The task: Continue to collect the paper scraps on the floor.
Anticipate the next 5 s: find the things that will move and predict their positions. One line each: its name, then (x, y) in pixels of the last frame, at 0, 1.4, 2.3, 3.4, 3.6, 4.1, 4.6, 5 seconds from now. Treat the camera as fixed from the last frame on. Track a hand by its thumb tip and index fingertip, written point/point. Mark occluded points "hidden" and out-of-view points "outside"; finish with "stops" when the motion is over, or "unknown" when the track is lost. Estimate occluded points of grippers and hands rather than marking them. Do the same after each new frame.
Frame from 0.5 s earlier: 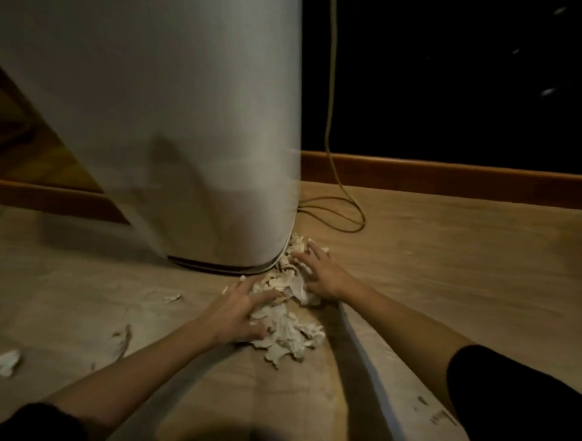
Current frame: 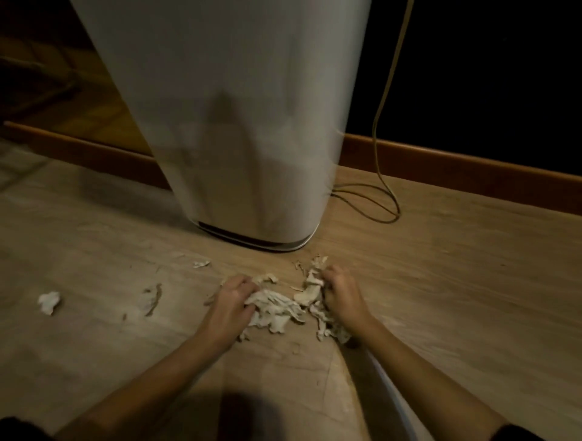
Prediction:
large bunch of crumpled paper scraps: (271, 308) (213, 293) (87, 350) (117, 314) (91, 295) (187, 289) (270, 289) (361, 217)
small bunch of crumpled paper scraps: (317, 296) (286, 275) (194, 357) (169, 287) (164, 266) (219, 305) (319, 278) (409, 212)
left hand: (249, 307)/(257, 294) (185, 299)/(196, 274) (35, 371)/(48, 350) (92, 327)/(92, 307) (65, 311)/(64, 287) (164, 299)/(169, 279) (258, 290)/(260, 272) (346, 213)/(350, 202)
right hand: (328, 286)/(317, 281) (295, 277)/(293, 271) (212, 348)/(200, 339) (184, 283)/(170, 267) (171, 269)/(166, 261) (238, 306)/(221, 296) (342, 283)/(321, 272) (432, 217)/(411, 207)

